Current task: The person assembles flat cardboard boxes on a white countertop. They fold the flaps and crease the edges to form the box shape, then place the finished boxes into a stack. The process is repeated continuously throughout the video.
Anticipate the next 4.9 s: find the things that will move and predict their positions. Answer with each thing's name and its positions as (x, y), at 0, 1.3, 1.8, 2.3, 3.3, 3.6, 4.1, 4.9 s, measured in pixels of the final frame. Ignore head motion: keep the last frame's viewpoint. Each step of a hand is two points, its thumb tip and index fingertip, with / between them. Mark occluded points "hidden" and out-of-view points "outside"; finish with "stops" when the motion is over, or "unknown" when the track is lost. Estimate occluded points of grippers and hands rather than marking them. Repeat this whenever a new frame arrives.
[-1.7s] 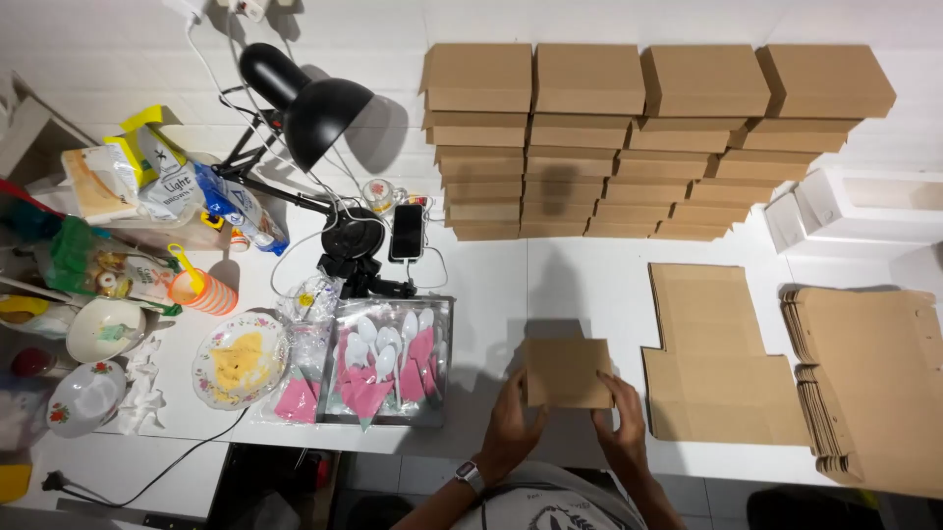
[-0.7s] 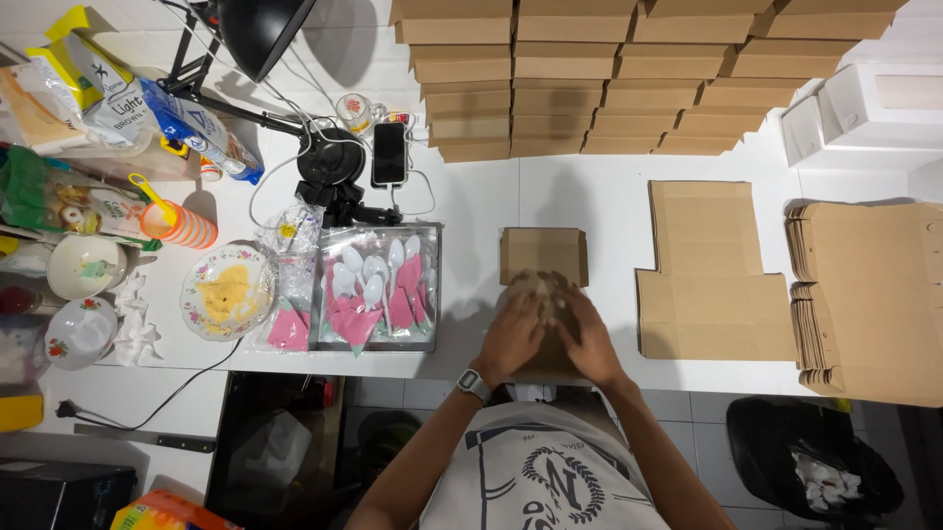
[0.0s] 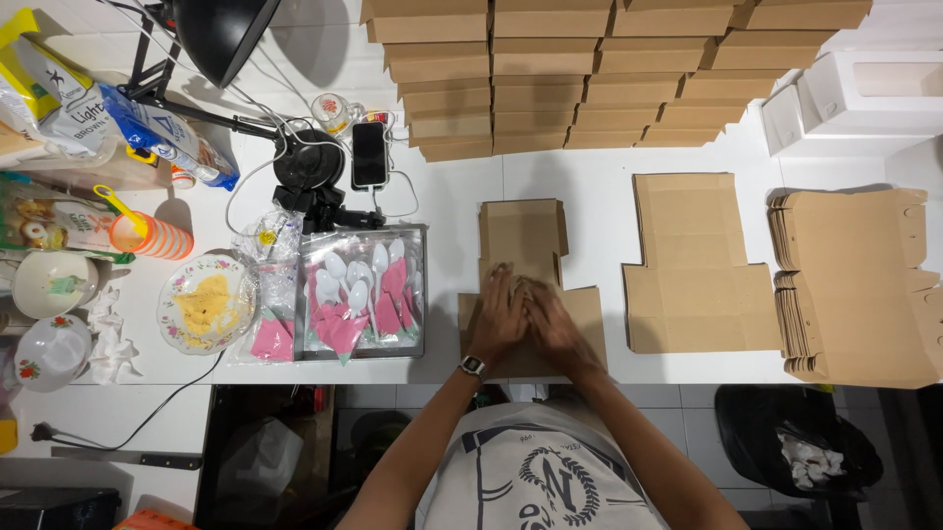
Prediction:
brown cardboard box: (528, 291) (532, 274) (532, 265) (532, 264) (636, 337) (744, 281) (704, 262) (721, 261)
left hand: (523, 305)/(526, 281) (535, 245)/(527, 203) (519, 241)/(516, 210) (517, 302)/(494, 266) (573, 275)/(564, 268) (662, 206)/(646, 197) (659, 200)/(645, 189) (722, 313)/(715, 265)
right hand: (520, 318)/(513, 299) (524, 216)/(548, 193) (535, 246)/(537, 213) (511, 359)/(516, 296) (697, 383)/(685, 376) (821, 363)/(792, 350) (722, 338)/(714, 325) (745, 294)/(772, 270)

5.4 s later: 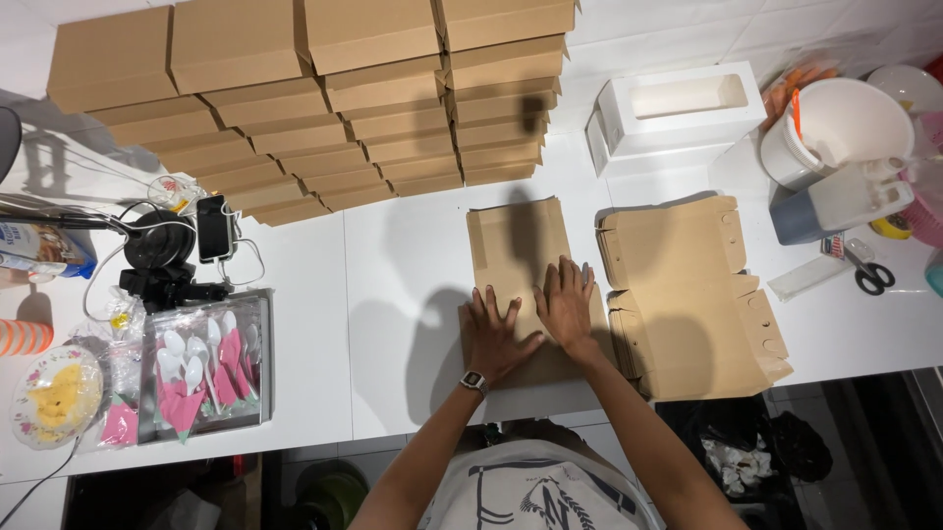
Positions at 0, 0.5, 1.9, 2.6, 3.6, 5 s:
left hand: (542, 337)/(518, 297) (528, 266)/(517, 237) (508, 356)/(481, 317) (486, 334)/(463, 328) (490, 332)/(459, 334) (509, 325)/(490, 294)
right hand: (533, 287)/(550, 265) (526, 254)/(538, 226) (554, 340)/(570, 312) (558, 309)/(588, 292) (553, 304)/(584, 296) (518, 324)/(529, 289)

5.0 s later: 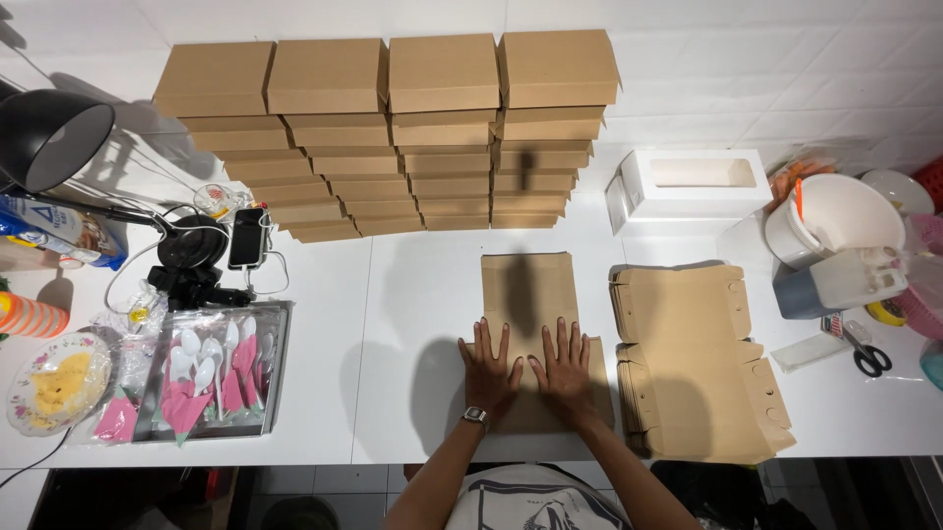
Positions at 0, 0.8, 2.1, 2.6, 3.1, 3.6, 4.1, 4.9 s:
brown cardboard box: (557, 68) (557, 68) (510, 242) (384, 396) (350, 352) (373, 364) stops
left hand: (520, 360)/(506, 327) (551, 450)/(605, 454) (484, 287)/(477, 255) (372, 430)/(330, 388) (339, 380)/(318, 332) (355, 423)/(354, 388) (354, 437)/(346, 392) (375, 339)/(375, 317)
right hand: (529, 360)/(543, 327) (550, 282)/(559, 252) (541, 294)/(560, 268) (418, 433)/(418, 398) (346, 388)/(363, 355) (380, 417)/(395, 381) (370, 420)/(385, 380) (363, 328)/(378, 304)

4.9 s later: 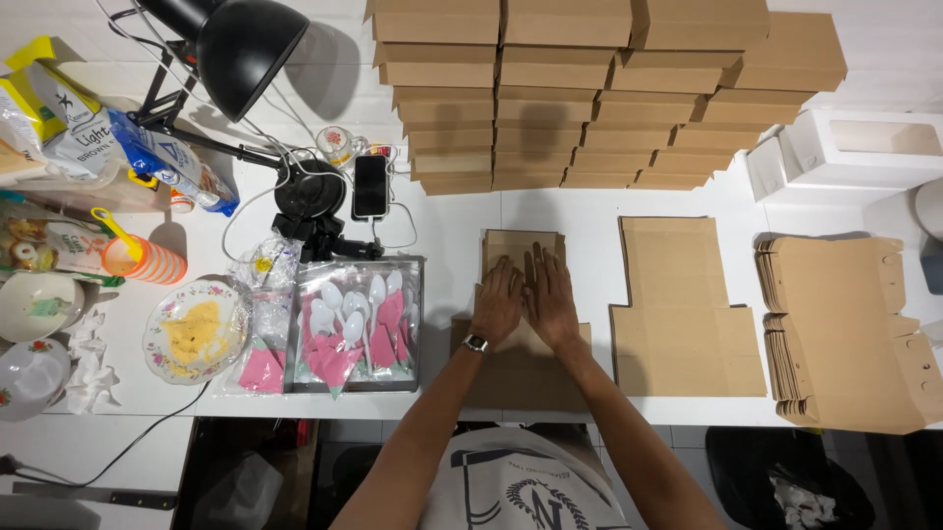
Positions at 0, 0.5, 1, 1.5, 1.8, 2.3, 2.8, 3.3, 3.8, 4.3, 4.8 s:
brown cardboard box: (523, 322) (522, 320) (523, 314) (523, 316) (518, 315) (537, 323) (629, 331) (671, 312) (690, 309) (685, 309) (678, 307)
left hand: (520, 298)/(519, 276) (526, 279)/(519, 248) (521, 342)/(514, 305) (530, 406)/(524, 350) (520, 432)/(518, 358) (449, 351)/(468, 352) (598, 293)/(591, 276) (632, 255)/(617, 249) (704, 361)/(694, 338) (683, 365)/(673, 324) (689, 297)/(678, 263)
right hand: (521, 287)/(532, 262) (524, 273)/(536, 246) (524, 345)/(539, 307) (516, 391)/(524, 346) (508, 436)/(518, 363) (610, 386)/(585, 382) (715, 420)/(700, 404) (724, 394)/(711, 379) (711, 401)/(712, 377) (721, 345)/(737, 314) (703, 288)/(716, 260)

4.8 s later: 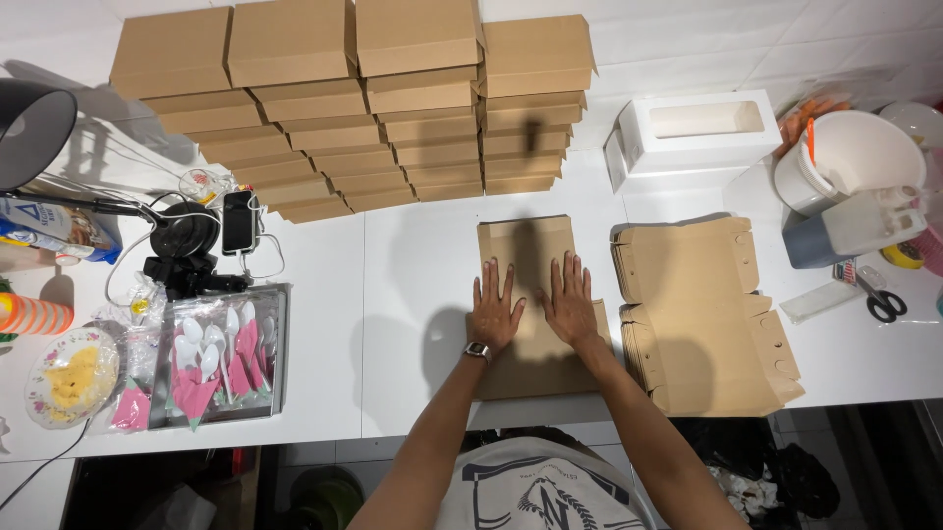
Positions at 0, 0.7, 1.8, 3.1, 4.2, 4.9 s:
brown cardboard box: (538, 56) (538, 56) (538, 56) (399, 359) (380, 334) (370, 337)
left hand: (526, 298)/(512, 265) (531, 268)/(522, 238) (526, 217)/(500, 178) (374, 388)/(361, 373) (336, 372)/(336, 364) (356, 393)/(347, 358)
right hand: (537, 288)/(553, 258) (524, 263)/(537, 234) (573, 183)/(594, 153) (431, 377)/(428, 373) (402, 388)/(398, 372) (367, 392)/(370, 357)

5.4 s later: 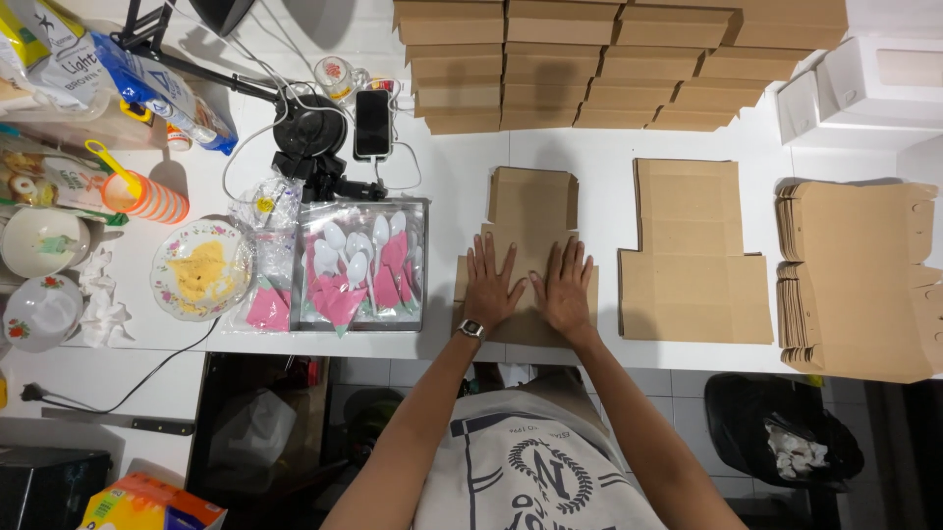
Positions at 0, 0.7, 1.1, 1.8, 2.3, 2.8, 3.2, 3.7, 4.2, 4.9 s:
brown cardboard box: (529, 258) (532, 264) (537, 257) (535, 252) (535, 276) (566, 292) (698, 249) (705, 251) (716, 253) (714, 253)
left hand: (528, 279)/(517, 243) (529, 238)/(520, 207) (540, 214)/(528, 179) (522, 273)/(517, 236) (507, 262)/(501, 235) (491, 230)/(498, 243) (647, 195)/(637, 188) (654, 207)/(645, 201) (696, 287)/(682, 250) (692, 290)/(688, 252)
right hand: (528, 274)/(550, 243) (529, 231)/(549, 207) (533, 198)/(551, 176) (528, 299)/(538, 263) (525, 373)/(516, 331) (628, 332)/(602, 322) (738, 329)/(720, 313) (731, 330)/(720, 322) (733, 302)/(743, 278) (725, 289)/(744, 257)

